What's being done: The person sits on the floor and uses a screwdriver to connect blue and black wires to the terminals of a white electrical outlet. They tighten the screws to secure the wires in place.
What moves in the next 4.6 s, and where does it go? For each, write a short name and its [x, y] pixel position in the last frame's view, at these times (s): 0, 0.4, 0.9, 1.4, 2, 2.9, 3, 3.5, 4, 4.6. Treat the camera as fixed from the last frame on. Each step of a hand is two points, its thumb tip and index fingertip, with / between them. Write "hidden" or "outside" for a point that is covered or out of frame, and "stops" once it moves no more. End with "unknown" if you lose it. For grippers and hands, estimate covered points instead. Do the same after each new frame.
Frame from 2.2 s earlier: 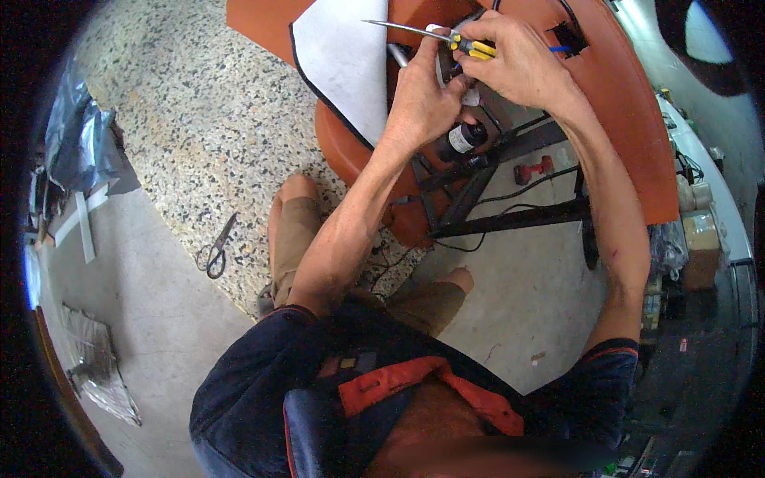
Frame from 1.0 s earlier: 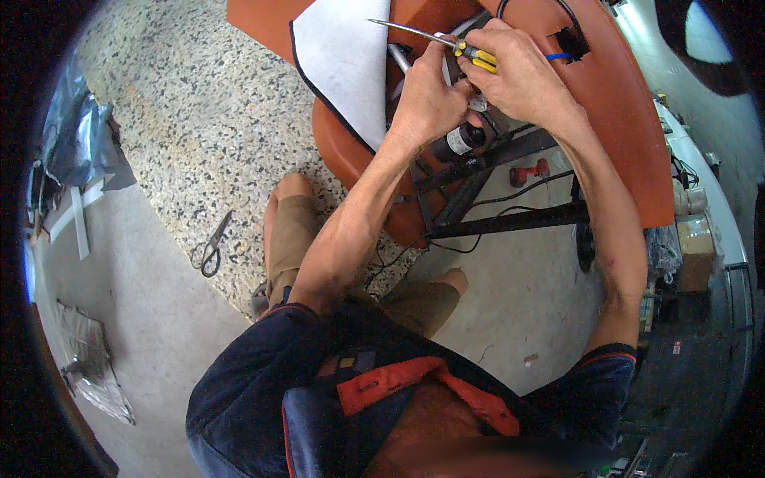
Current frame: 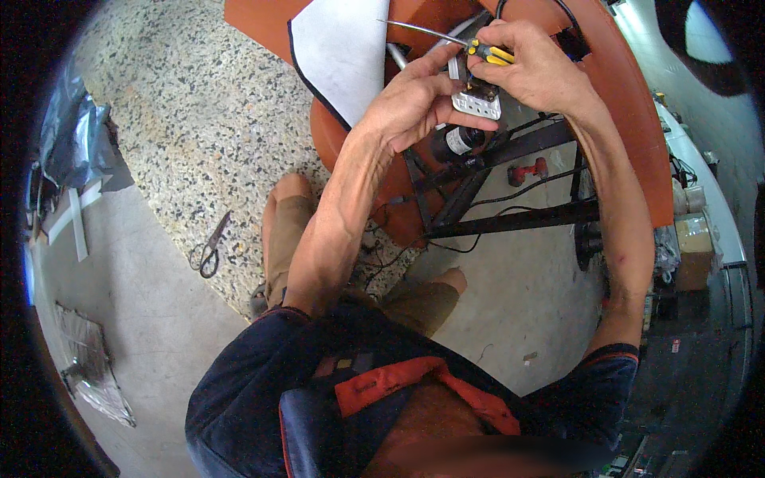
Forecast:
yellow and black screwdriver: [463, 43] [464, 49] [461, 52] [449, 56] [451, 57] [460, 56] [471, 32] [527, 182] [528, 203] [531, 195]
white electrical outlet: [473, 81] [475, 77] [470, 74] [475, 91] [468, 89] [477, 100] [482, 100] [497, 111] [513, 112] [517, 113]
blue wires: [566, 56] [570, 57] [576, 58] [577, 59] [566, 56] [512, 90] [506, 94] [541, 80] [556, 88] [560, 85]
black cable: [567, 12] [564, 20] [506, 10] [506, 6] hidden hidden hidden [505, 38] [520, 40] [523, 30]
left hand: [463, 84]/[477, 51] [472, 89]/[475, 48] [474, 98]/[470, 40] [478, 103]/[470, 49] [462, 85]/[464, 52] [472, 88]/[466, 57] [477, 92]/[473, 60] [480, 92]/[486, 92] [496, 101]/[502, 98] [506, 104]/[506, 100]
right hand: [472, 60]/[476, 57] [476, 71]/[471, 58] [484, 71]/[470, 52] [484, 76]/[462, 58] [479, 74]/[481, 72] [483, 76]/[477, 70] [495, 58]/[485, 46] [523, 201]/[537, 195] [523, 221]/[540, 217] [529, 212]/[537, 205]

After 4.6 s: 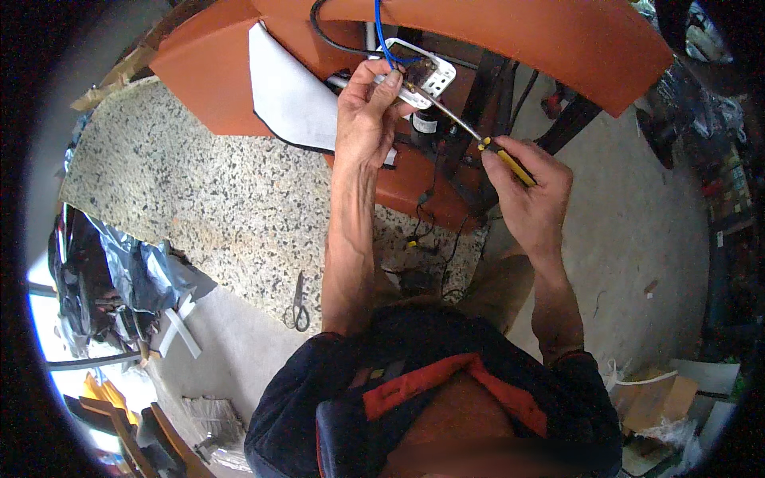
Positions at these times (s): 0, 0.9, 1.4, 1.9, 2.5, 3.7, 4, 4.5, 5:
yellow and black screwdriver: [479, 137] [476, 136] [472, 134] [472, 135] [471, 134] [467, 138] [461, 136] [459, 134] [446, 135]
white electrical outlet: [414, 72] [413, 76] [410, 78] [409, 79] [406, 77] [402, 77] [398, 76] [394, 76] [385, 77]
black cable: [316, 24] [312, 22] [310, 17] [313, 9] [317, 7] [312, 7] [308, 6] [306, 9] [300, 9]
left hand: [394, 74]/[394, 70] [400, 76]/[400, 70] [394, 76]/[395, 72] [392, 74]/[392, 71] [388, 74]/[388, 72] [390, 76]/[389, 73] [385, 78]/[384, 75] [386, 80]/[383, 75] [380, 82]/[378, 77]
right hand: [488, 156]/[496, 143] [486, 151]/[487, 144] [482, 148]/[484, 138] [475, 151]/[486, 144] [474, 149]/[483, 133] [471, 147]/[478, 142] [462, 154]/[467, 146] [464, 145]/[473, 139] [454, 144]/[458, 153]

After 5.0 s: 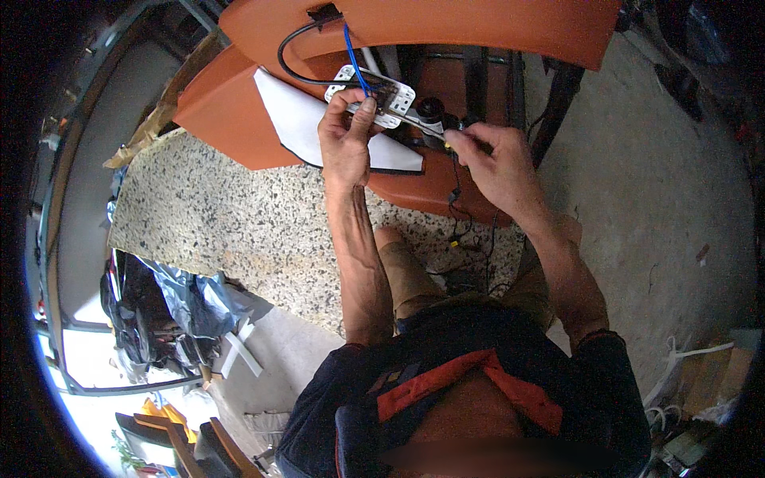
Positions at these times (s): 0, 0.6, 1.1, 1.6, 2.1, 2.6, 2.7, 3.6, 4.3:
right hand: [448, 142]/[457, 149] [443, 148]/[448, 156] [440, 155]/[448, 153] [433, 145]/[444, 142] [436, 137]/[445, 136] [438, 143]/[444, 136] [434, 143]/[439, 139] [434, 138]/[441, 134] [435, 140]/[442, 144]

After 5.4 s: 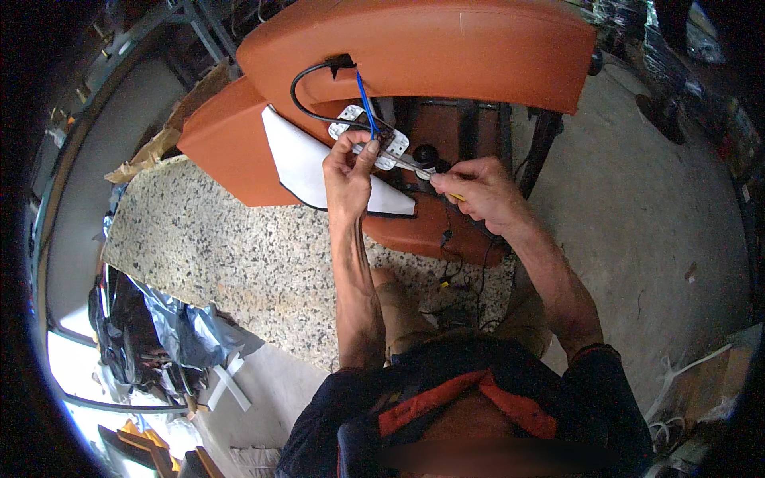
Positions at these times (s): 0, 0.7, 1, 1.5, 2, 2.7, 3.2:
yellow and black screwdriver: [429, 174] [450, 187] [588, 266] hidden hidden hidden hidden
white electrical outlet: [371, 136] [369, 147] [356, 162] [345, 166] [331, 171] [301, 169] [286, 149]
blue wires: [366, 104] [356, 110] [352, 118] [353, 121] [361, 124] [340, 134] [330, 118]
black cable: [294, 91] [294, 95] [293, 101] [288, 107] [278, 94] [313, 111] [304, 91]
left hand: [376, 144]/[374, 143] [368, 152]/[363, 142] [355, 172]/[326, 153] [321, 168]/[333, 140] [330, 167]/[302, 133] [296, 165]/[272, 140] [258, 148]/[278, 107]
right hand: [433, 180]/[441, 193] [453, 194]/[461, 195] [584, 263]/[586, 264] [544, 349]/[549, 352] [513, 104]/[516, 75] [344, 78]/[353, 70] [476, 177]/[479, 143]

